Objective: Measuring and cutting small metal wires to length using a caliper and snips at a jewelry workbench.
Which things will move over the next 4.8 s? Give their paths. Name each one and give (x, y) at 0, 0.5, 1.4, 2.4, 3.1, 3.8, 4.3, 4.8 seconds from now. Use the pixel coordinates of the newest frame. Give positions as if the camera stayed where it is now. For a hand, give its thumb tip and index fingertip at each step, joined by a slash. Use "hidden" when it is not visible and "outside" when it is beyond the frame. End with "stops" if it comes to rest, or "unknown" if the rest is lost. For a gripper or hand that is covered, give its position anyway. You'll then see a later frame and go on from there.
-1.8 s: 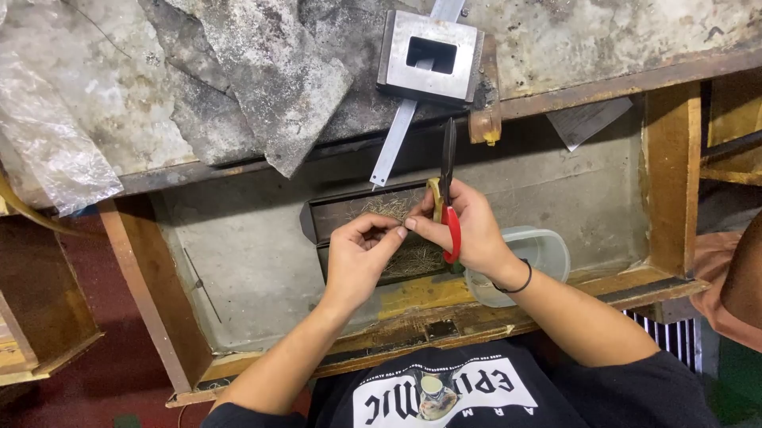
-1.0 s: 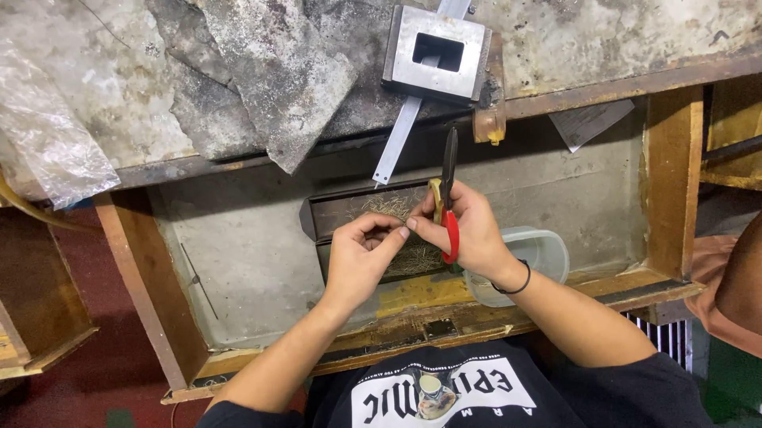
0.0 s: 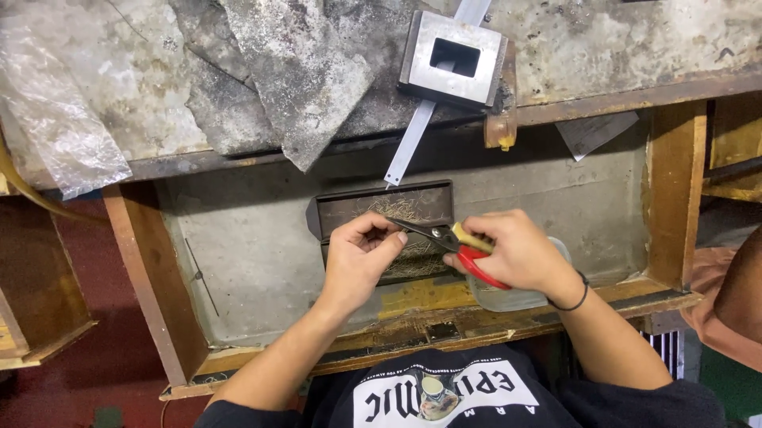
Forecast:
red and yellow handled snips: (451, 240) (458, 199) (448, 197) (445, 192) (441, 192) (435, 192) (491, 184) (492, 181)
small bunch of thin gold wires: (400, 232) (411, 233) (412, 236) (408, 229) (399, 235) (395, 236) (387, 200) (389, 193)
left hand: (404, 236)/(403, 233) (408, 239)/(406, 236) (413, 243)/(415, 230) (409, 235)/(407, 227) (401, 243)/(398, 246) (392, 244)/(387, 251) (387, 211)/(380, 220) (387, 201)/(380, 210)
right hand: (453, 260)/(468, 250) (421, 242)/(439, 220) (417, 231)/(429, 217) (412, 227)/(429, 214) (403, 225)/(420, 214) (400, 228)/(415, 213) (449, 209)/(464, 199) (454, 208)/(469, 197)

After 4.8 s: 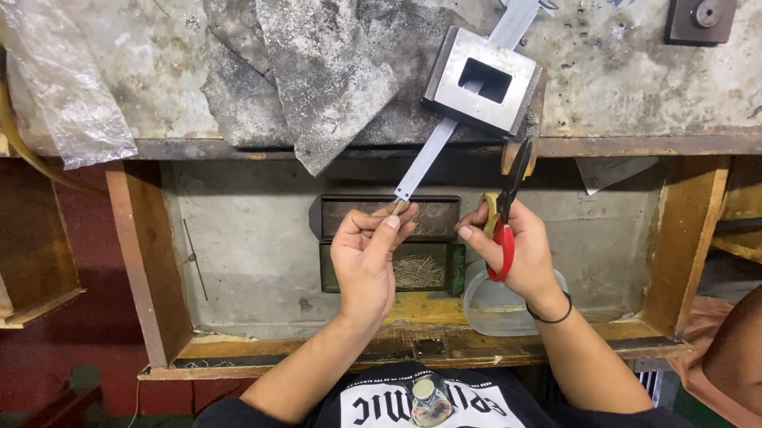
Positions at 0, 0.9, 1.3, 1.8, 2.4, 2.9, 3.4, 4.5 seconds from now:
red and yellow handled snips: (504, 210) (503, 209) (501, 210) (478, 244) (466, 248) (455, 244) (448, 242) (439, 267)
small bunch of thin gold wires: (398, 209) (397, 206) (398, 206) (397, 207) (396, 208) (394, 208) (394, 209) (393, 243)
left hand: (395, 218)/(387, 225) (395, 215)/(386, 219) (395, 216)/(385, 221) (395, 214)/(385, 219) (394, 216)/(384, 221) (393, 216)/(385, 221) (394, 217)/(384, 222) (393, 248)/(384, 254)
right hand: (461, 231)/(478, 223) (462, 231)/(477, 222) (463, 230)/(476, 223) (462, 271)/(471, 256) (457, 275)/(469, 265) (444, 272)/(457, 263) (437, 268)/(453, 260) (437, 294)/(457, 291)

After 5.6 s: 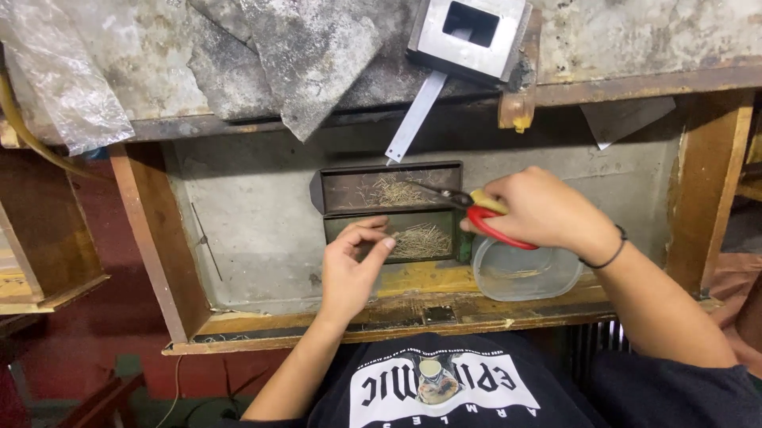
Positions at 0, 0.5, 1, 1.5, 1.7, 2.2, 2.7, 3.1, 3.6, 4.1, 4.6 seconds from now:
red and yellow handled snips: (466, 201) (510, 203) (517, 177) (532, 174) (531, 174) (545, 166) (553, 171) (599, 243) (586, 245) (552, 257) (544, 302)
small bunch of thin gold wires: (522, 273) (522, 273) hidden hidden hidden (543, 273) (550, 273) (549, 267) (536, 262) (527, 262) (540, 263)
left hand: (395, 241)/(391, 241) (415, 247)/(417, 241) (518, 266)/(520, 270) (513, 265)/(512, 264) (510, 262)/(512, 263) (527, 280)/(527, 278) (540, 278)/(538, 280) (542, 269)/(539, 264) (537, 265)/(537, 258) (540, 264)/(543, 260) (544, 265)/(550, 265)
right hand: (470, 228)/(497, 222) (531, 226)/(534, 207) (539, 207)/(544, 180) (553, 190)/(593, 194) (551, 190)/(592, 192) (566, 185)/(608, 191) (568, 188)/(593, 197) (567, 269)/(580, 253) (546, 261)/(562, 248) (545, 268)/(558, 259) (535, 278)/(551, 273)

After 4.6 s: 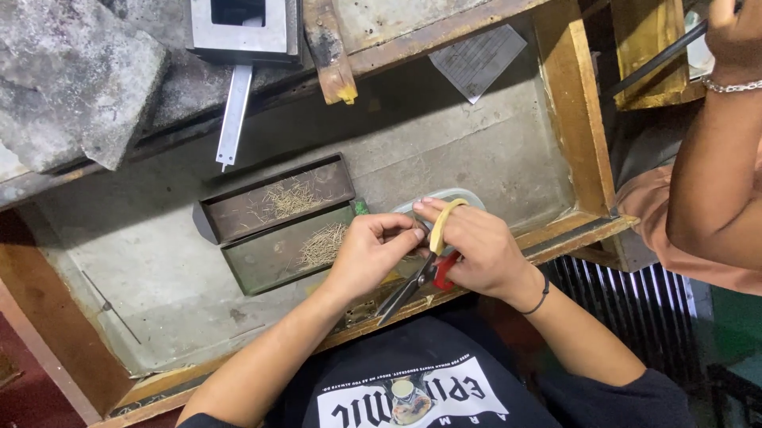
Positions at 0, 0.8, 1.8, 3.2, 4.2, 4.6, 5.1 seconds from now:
red and yellow handled snips: (427, 269) (426, 267) (425, 267) (312, 205) (331, 189) stops
small bunch of thin gold wires: (423, 231) (421, 227) (420, 227) (286, 217) (296, 214) stops
left hand: (427, 232)/(433, 230) (420, 229)/(431, 216) (424, 233)/(425, 217) (297, 232)/(289, 209) (294, 222)/(294, 211) stops
right hand: (414, 246)/(425, 236) (408, 239)/(420, 237) (405, 236)/(419, 234) (292, 226)/(298, 207) (304, 209)/(309, 192) (310, 207)/(314, 192) (303, 211)/(305, 192)

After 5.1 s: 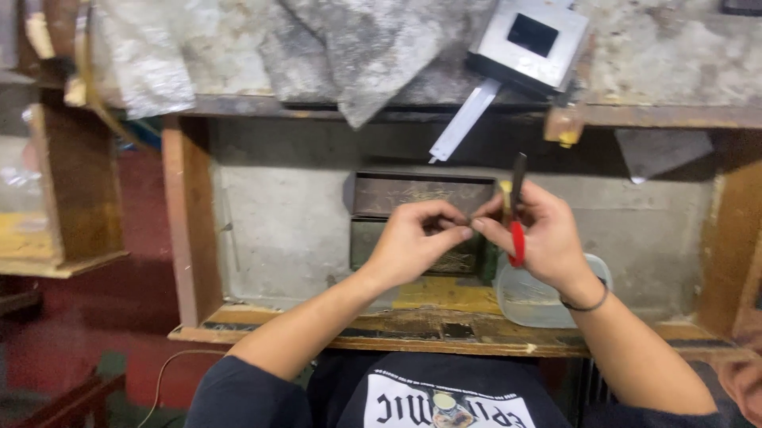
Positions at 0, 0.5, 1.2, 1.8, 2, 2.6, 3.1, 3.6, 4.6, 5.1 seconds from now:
red and yellow handled snips: (514, 214) (511, 208) (511, 212) (489, 214) (495, 213) (518, 204) (514, 201) (515, 198) (512, 203) (509, 205)
small bunch of thin gold wires: (470, 225) (472, 224) (465, 218) (447, 204) (446, 204) (471, 218) (474, 223) stops
left hand: (468, 232)/(469, 222) (471, 230)/(469, 223) (463, 222)/(465, 215) (447, 209)/(446, 205) (445, 208)/(443, 206) (467, 224)/(468, 219) (472, 230)/(473, 223) stops
right hand: (476, 224)/(486, 208) (475, 223)/(489, 207) (484, 212)/(498, 206) (493, 239)/(513, 227) (500, 233)/(523, 223) (478, 227)/(496, 205) (479, 220)/(492, 204) (482, 219)/(494, 203) (479, 220)/(491, 205) (478, 226)/(490, 212)

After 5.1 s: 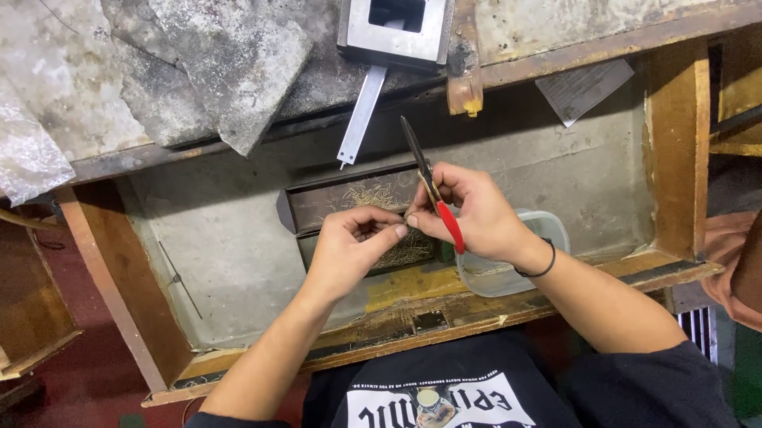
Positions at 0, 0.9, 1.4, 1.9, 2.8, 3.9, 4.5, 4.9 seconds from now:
red and yellow handled snips: (433, 190) (433, 187) (419, 181) (392, 165) (451, 160) (456, 176) (451, 193) (445, 196)
small bunch of thin gold wires: (405, 222) (406, 220) (386, 224) (354, 202) (346, 172) stops
left hand: (405, 228)/(405, 218) (408, 226)/(402, 228) (390, 232)/(388, 234) (352, 216)/(350, 222) (345, 182)/(336, 192) stops
right hand: (408, 219)/(416, 203) (411, 216)/(415, 198) (387, 222)/(398, 200) (361, 204)/(372, 180) (420, 180)/(432, 161) (441, 201)/(447, 183) (446, 220)/(455, 199) (446, 226)/(460, 207)

